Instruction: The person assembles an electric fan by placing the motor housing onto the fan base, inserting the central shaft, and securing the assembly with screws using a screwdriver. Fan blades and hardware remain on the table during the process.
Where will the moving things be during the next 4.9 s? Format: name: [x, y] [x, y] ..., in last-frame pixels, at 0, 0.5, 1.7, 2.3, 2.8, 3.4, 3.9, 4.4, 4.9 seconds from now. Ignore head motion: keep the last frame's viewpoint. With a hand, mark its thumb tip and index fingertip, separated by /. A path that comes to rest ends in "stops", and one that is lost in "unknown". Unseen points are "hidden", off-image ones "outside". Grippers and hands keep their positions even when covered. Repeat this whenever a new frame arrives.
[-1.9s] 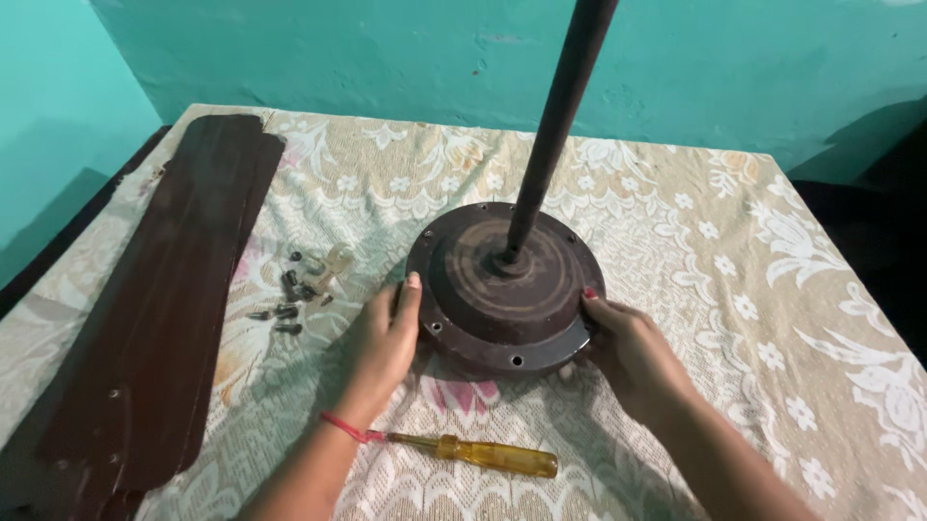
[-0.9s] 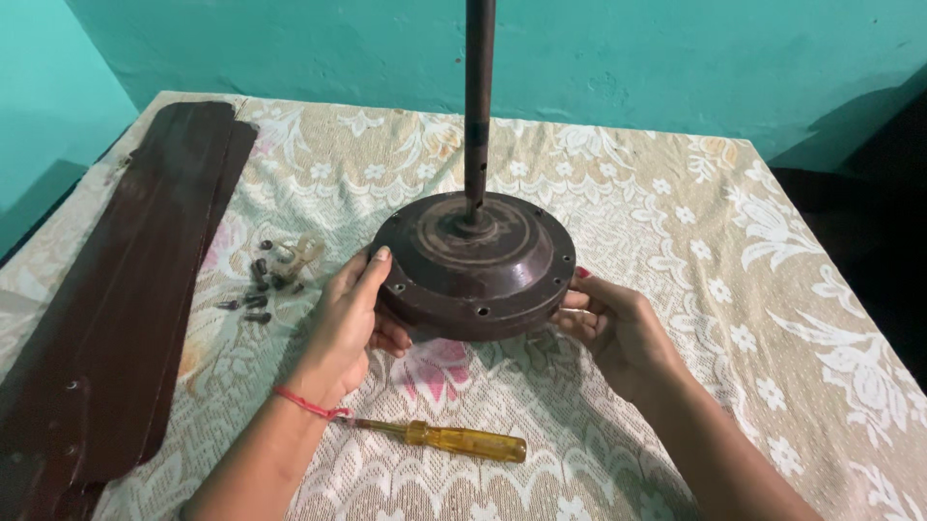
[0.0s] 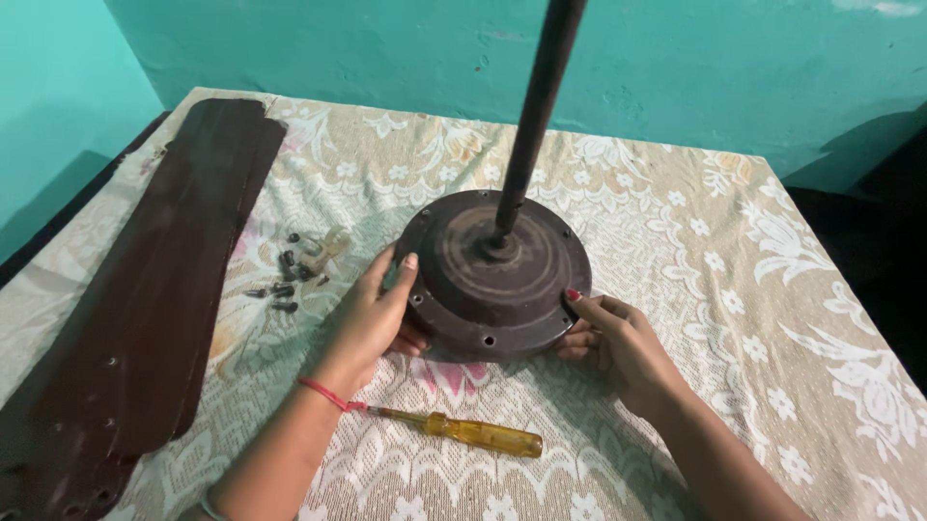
dark brown fan motor housing with shaft: [494, 271] [495, 266] [495, 252] [474, 246] [477, 254] [483, 255] [497, 269] stops
left hand: [412, 259]/[409, 242] [414, 269]/[408, 253] [439, 287]/[434, 278] [428, 279]/[419, 260] [409, 255]/[391, 225] [413, 280]/[394, 229] [409, 259]/[400, 234] [458, 290]/[435, 321] [498, 479]/[510, 433]
right hand: [577, 295]/[575, 316] [594, 279]/[582, 281] [281, 241]/[259, 241] [290, 222]/[272, 211] [278, 302]/[265, 298] [343, 307]/[326, 284] [522, 320]/[524, 294] [516, 319]/[515, 298] [517, 333]/[513, 314]

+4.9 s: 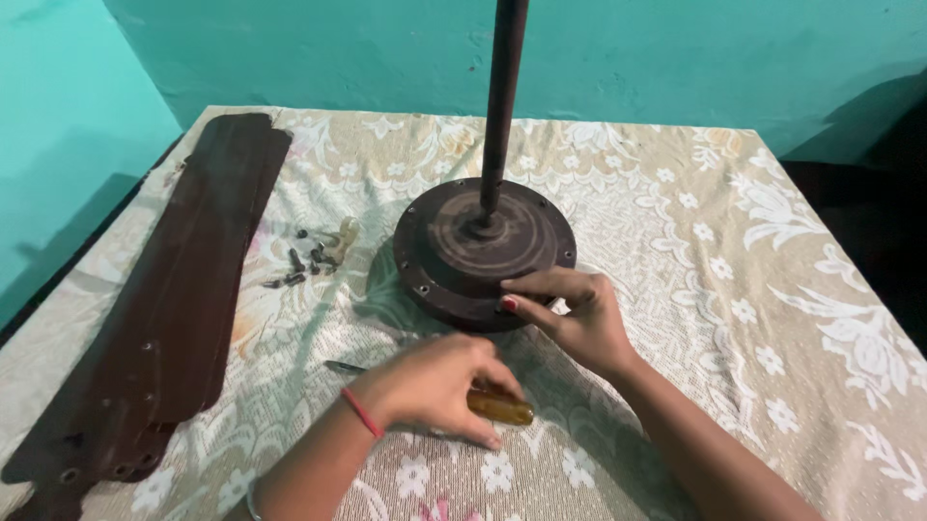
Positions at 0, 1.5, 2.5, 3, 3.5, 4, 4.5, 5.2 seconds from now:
yellow-handled screwdriver: [456, 398] [535, 156] [558, 160] [553, 168] [553, 158] [554, 152] [551, 153] [546, 155]
left hand: [498, 437]/[509, 398] [583, 134]/[559, 44] [586, 151]/[581, 63] [592, 152]/[584, 60] [569, 138]/[561, 36] [561, 166]/[553, 55] [554, 156]/[552, 49] [544, 155]/[541, 50]
right hand: [512, 306]/[507, 289] [507, 322]/[506, 302] [518, 322]/[510, 294] stops

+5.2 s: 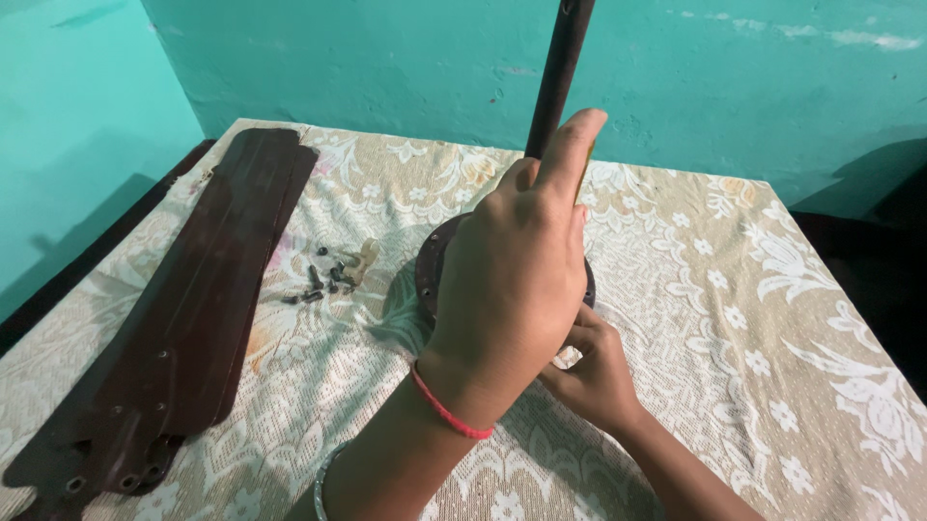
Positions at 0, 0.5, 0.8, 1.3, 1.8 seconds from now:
yellow-handled screwdriver: [577, 200] [581, 220] [580, 233] [578, 213] [576, 219]
left hand: [581, 203]/[588, 108] [601, 223]/[618, 115] [601, 224]/[610, 120] [596, 208]/[608, 101] [588, 221]/[605, 114]

